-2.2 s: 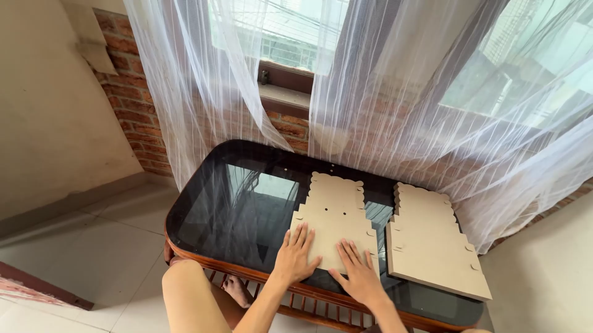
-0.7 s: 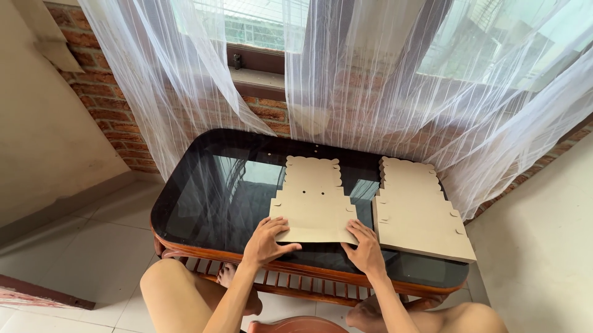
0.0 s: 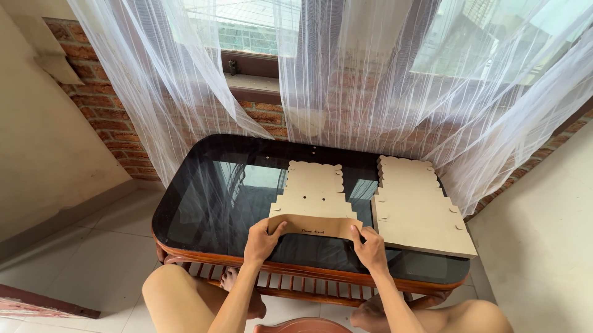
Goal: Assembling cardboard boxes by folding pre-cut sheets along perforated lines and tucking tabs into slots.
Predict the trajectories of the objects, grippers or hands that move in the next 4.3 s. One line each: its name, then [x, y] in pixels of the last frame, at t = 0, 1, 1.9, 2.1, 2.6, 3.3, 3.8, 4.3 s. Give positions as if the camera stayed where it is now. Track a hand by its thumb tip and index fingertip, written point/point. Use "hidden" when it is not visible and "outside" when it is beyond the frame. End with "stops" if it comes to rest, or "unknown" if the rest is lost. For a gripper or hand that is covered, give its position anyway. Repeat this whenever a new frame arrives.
left hand: [286, 223]/[276, 233] [296, 236]/[294, 228] [296, 235]/[296, 225] [296, 235]/[296, 226] [295, 235]/[296, 225] [310, 241]/[302, 217] [294, 239]/[289, 216] [295, 236]/[289, 217]
right hand: [352, 225]/[360, 244] [338, 238]/[346, 225] [310, 240]/[315, 220] [328, 238]/[333, 217] [331, 237]/[336, 218] stops

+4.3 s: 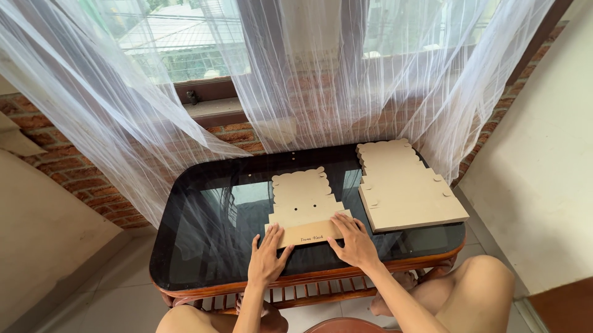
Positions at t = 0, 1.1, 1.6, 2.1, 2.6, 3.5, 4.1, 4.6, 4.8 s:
pre-cut cardboard box sheet: [305, 209] [309, 215] [308, 223] stops
left hand: [292, 246]/[283, 228] [276, 239]/[275, 244] [280, 241]/[263, 220] [282, 240]/[283, 234] [281, 240]/[283, 234] [307, 247]/[289, 226] [298, 242]/[273, 228] [281, 244]/[273, 227] [274, 247]/[267, 224]
right hand: [328, 238]/[331, 218] [352, 230]/[351, 215] [344, 229]/[348, 213] [304, 243]/[305, 226] [338, 231]/[341, 215] [335, 233]/[340, 214] [333, 233]/[340, 214] [331, 240]/[341, 212] [337, 239]/[347, 207]

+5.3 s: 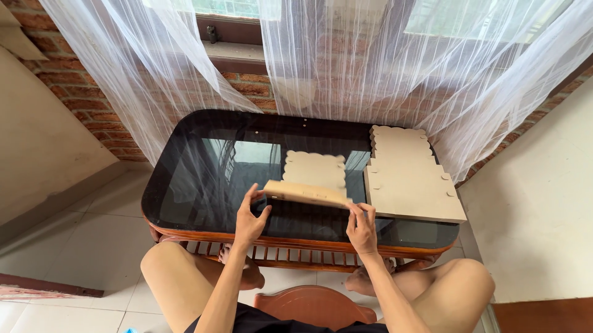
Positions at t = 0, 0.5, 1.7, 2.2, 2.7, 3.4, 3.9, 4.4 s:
pre-cut cardboard box sheet: [310, 183] [308, 189] [310, 203] [311, 209] [315, 218] stops
left hand: [270, 207]/[257, 184] [270, 213]/[271, 204] [301, 207]/[298, 193] [306, 206]/[296, 188] [305, 205]/[294, 194] [305, 201]/[295, 192] [305, 201]/[301, 181] [307, 199]/[300, 179]
right hand: [354, 211]/[347, 203] [338, 215]/[341, 208] [348, 210]/[337, 210] [328, 193]/[328, 190] [314, 183]/[322, 153] [313, 185]/[321, 172] [314, 186]/[322, 170] [315, 187]/[326, 168]

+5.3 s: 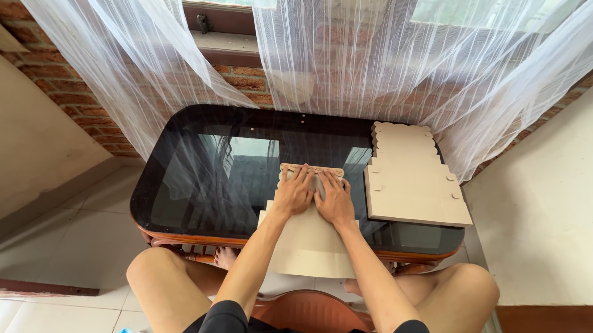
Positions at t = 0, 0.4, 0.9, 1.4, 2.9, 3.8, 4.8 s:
left hand: [308, 191]/[313, 173] [309, 191]/[316, 173] [317, 188]/[309, 165] [302, 185]/[291, 167] [299, 215]/[285, 175] [298, 210]/[280, 167] [298, 211]/[275, 166]
right hand: [317, 191]/[318, 174] [316, 190]/[321, 173] [320, 189]/[325, 173] [323, 190]/[327, 173] [323, 185]/[332, 171] [325, 169]/[327, 166] [325, 182]/[331, 185]

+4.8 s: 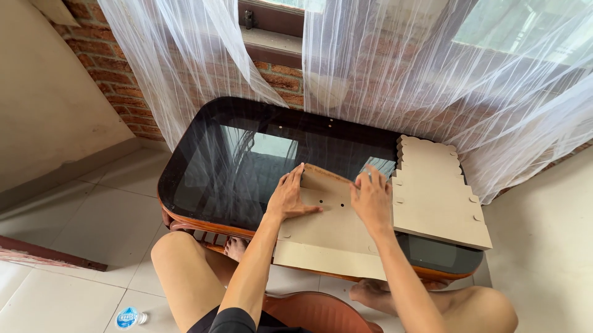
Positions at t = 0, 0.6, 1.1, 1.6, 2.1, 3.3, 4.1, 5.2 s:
pre-cut cardboard box sheet: [330, 224] [327, 221] [321, 226] [328, 222] [331, 230] [326, 220] [332, 205] [327, 196]
left hand: [321, 212]/[303, 164] [314, 202]/[314, 185] [310, 201]/[312, 191] [311, 200]/[312, 188] [350, 207]/[345, 191] [314, 216]/[306, 175] [317, 209]/[303, 172] [309, 204]/[307, 191]
right hand: [352, 187]/[358, 190] [345, 216]/[344, 214] [315, 205]/[318, 189] [342, 204]/[355, 188] [354, 202]/[356, 186] [335, 204]/[335, 181] [358, 176]/[361, 172] [360, 205]/[367, 193]

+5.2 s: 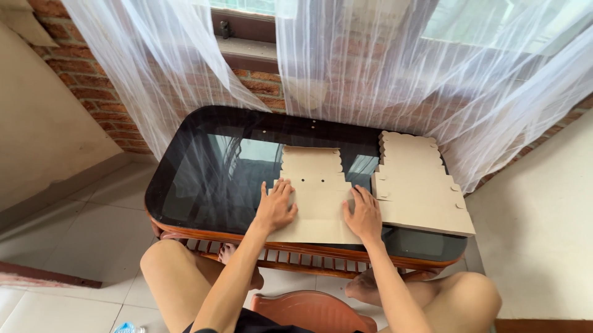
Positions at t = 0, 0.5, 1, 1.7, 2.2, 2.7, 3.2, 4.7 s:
left hand: [296, 205]/[293, 193] [303, 202]/[311, 189] [304, 201]/[310, 190] [305, 200]/[311, 190] [305, 200]/[312, 190] [305, 200]/[312, 190] [305, 200]/[312, 190] [326, 204]/[321, 185]
right hand: [345, 203]/[351, 191] [368, 203]/[360, 192] [349, 201]/[354, 195] [359, 200]/[367, 203] [379, 198]/[371, 203] [373, 200]/[361, 206] [364, 198]/[362, 205] [327, 210]/[327, 198]

